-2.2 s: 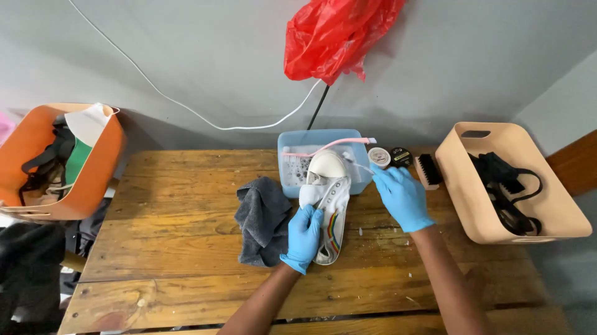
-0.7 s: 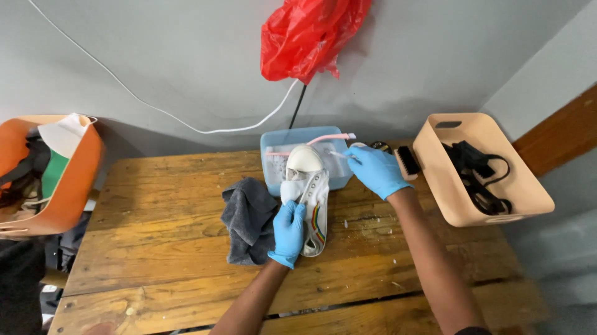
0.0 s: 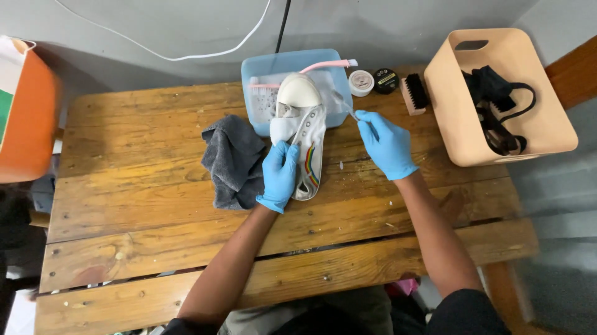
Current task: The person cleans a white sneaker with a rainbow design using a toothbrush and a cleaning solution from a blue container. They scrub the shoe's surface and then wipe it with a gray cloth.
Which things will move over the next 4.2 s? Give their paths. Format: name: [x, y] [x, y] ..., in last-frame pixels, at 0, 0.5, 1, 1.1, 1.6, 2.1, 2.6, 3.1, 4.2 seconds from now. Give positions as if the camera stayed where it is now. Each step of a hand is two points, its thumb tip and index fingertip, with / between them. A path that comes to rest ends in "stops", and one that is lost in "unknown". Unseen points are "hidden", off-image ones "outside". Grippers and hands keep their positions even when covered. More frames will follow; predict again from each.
clear toothbrush with white bristles: [350, 109] [330, 136] [334, 136] [346, 126] [337, 130] [332, 139] [337, 136] [333, 141] [330, 147]
right hand: [360, 122]/[359, 117] [342, 138]/[341, 139] [351, 137]/[350, 143] [358, 131]/[356, 134] [351, 133]/[349, 136] [346, 139]/[345, 143] [352, 139]/[351, 141] [346, 141]/[347, 145] [339, 145]/[339, 149]

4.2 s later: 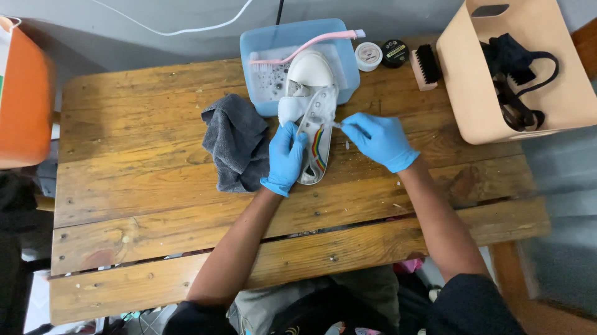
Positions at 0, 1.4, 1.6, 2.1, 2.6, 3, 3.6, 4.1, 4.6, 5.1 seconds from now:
white sneaker with rainbow design: [312, 114] [310, 113] [312, 113] [310, 114] [310, 114] [310, 113] [309, 112] [289, 106] [291, 109] [298, 106]
clear toothbrush with white bristles: [337, 125] [338, 117] [349, 99] [336, 117] [342, 99] [330, 126] [364, 82] [332, 68] [340, 71] [350, 74]
left hand: [305, 132]/[300, 142] [301, 132]/[299, 142] [303, 132]/[300, 142] [301, 133]/[298, 144] [301, 132]/[299, 142] [301, 133]/[298, 143] [299, 133]/[297, 143] [280, 131]/[280, 145] [282, 132]/[282, 145] [295, 124]/[292, 138]
right hand: [346, 122]/[346, 126] [351, 118]/[358, 124] [361, 104]/[367, 112] [349, 120]/[349, 135] [352, 105]/[360, 114] [339, 121]/[350, 135] [372, 94]/[373, 103] [353, 75]/[348, 77] [303, 66]/[304, 77] [368, 82]/[362, 76]

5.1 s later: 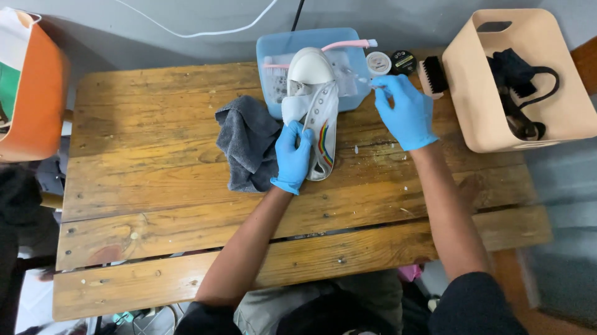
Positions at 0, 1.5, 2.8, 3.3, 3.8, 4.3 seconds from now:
white sneaker with rainbow design: [313, 110] [325, 115] [324, 115] [325, 115] [332, 116] [333, 126]
clear toothbrush with white bristles: [365, 81] [347, 122] [343, 132] [352, 116] [363, 111] [363, 112]
left hand: [309, 127]/[306, 140] [314, 139]/[311, 145] [313, 136]/[311, 143] [313, 137]/[307, 143] [341, 143]/[330, 119] [284, 69]/[294, 61]
right hand: [381, 89]/[376, 83] [355, 122]/[362, 126] [352, 132]/[360, 137] [363, 120]/[371, 119] [372, 115]/[378, 117] [374, 117]/[377, 120]

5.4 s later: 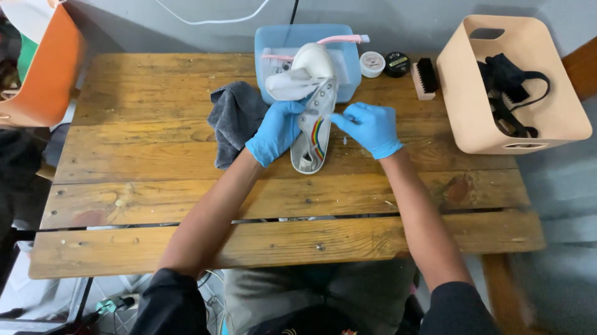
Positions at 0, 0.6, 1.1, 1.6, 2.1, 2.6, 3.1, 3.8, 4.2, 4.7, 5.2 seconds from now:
clear toothbrush with white bristles: [326, 116] [326, 114] [315, 125] [317, 120] [329, 109] [321, 122] [332, 116] [331, 136] [337, 123] [337, 97] [329, 109]
left hand: [314, 97]/[322, 86] [305, 119]/[306, 87] [299, 118]/[305, 87] [289, 98]/[305, 87] [289, 95]/[305, 86] [292, 98]/[307, 86] [310, 116]/[304, 94] stops
right hand: [332, 114]/[351, 122] [330, 111]/[347, 123] [319, 123]/[341, 130] [323, 118]/[345, 129] [335, 109]/[354, 120] [325, 118]/[346, 128] [339, 113]/[359, 124] [340, 133]/[356, 140] [341, 123]/[359, 135] [341, 98]/[358, 118] [333, 109]/[354, 123]

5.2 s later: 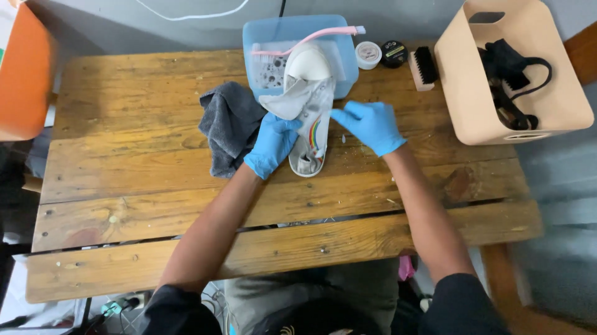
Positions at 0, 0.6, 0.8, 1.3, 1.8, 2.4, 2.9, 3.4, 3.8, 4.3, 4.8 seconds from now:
clear toothbrush with white bristles: [327, 111] [333, 98] [330, 103] [359, 63] [356, 62] [352, 60] [346, 94] [353, 87] [345, 94] [353, 92] [348, 108]
left hand: [305, 119]/[299, 92] [295, 106]/[299, 92] [294, 102]/[302, 94] [293, 107]/[302, 96] [286, 116]/[297, 91] [287, 111]/[298, 98] [298, 107]/[311, 101] [306, 115]/[302, 97] [308, 114]/[304, 95] [306, 117]/[304, 105] [304, 122]/[303, 113]
right hand: [331, 110]/[354, 123] [340, 98]/[366, 115] [332, 104]/[361, 117] [376, 74]/[373, 74] [318, 34]/[319, 40] [367, 63]/[368, 63] [355, 98]/[362, 99] [362, 95]/[370, 98] [355, 97]/[360, 101] [363, 93]/[369, 96] [360, 108]/[365, 111]

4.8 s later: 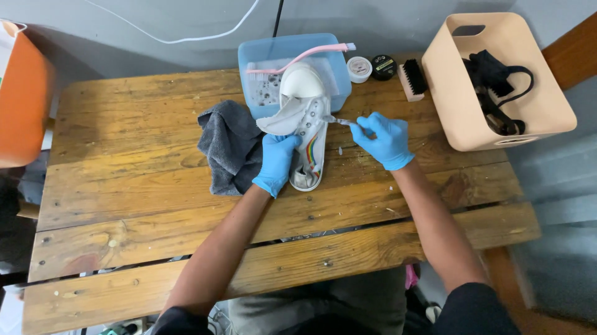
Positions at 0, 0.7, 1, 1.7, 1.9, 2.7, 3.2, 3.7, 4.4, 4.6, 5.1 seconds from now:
clear toothbrush with white bristles: [343, 122] [336, 123] [344, 107] [326, 144] [331, 132] [330, 123] [329, 124] [349, 104] [361, 115] [361, 115] hidden
gray cloth: [229, 146] [229, 146] [229, 146] [229, 146] [229, 146] [229, 146] [229, 146] [229, 146] [247, 149] [212, 150] [396, 143]
left hand: [301, 136]/[300, 128] [306, 130]/[301, 131] [307, 130]/[301, 128] [294, 132]/[289, 130] [295, 124]/[292, 119] [306, 128]/[301, 129] [306, 128]/[302, 127] [296, 123]/[297, 117] [240, 154]/[232, 129] [196, 144]/[176, 117] [387, 211]/[400, 158]
right hand: [355, 121]/[360, 124] [345, 120]/[351, 123] [353, 109]/[360, 111] [332, 138]/[340, 145] [337, 129]/[345, 134] [338, 125]/[345, 128] [340, 127]/[347, 131] [354, 115]/[356, 122] [368, 109]/[375, 106] [379, 112]/[376, 108] [460, 167]/[391, 133]

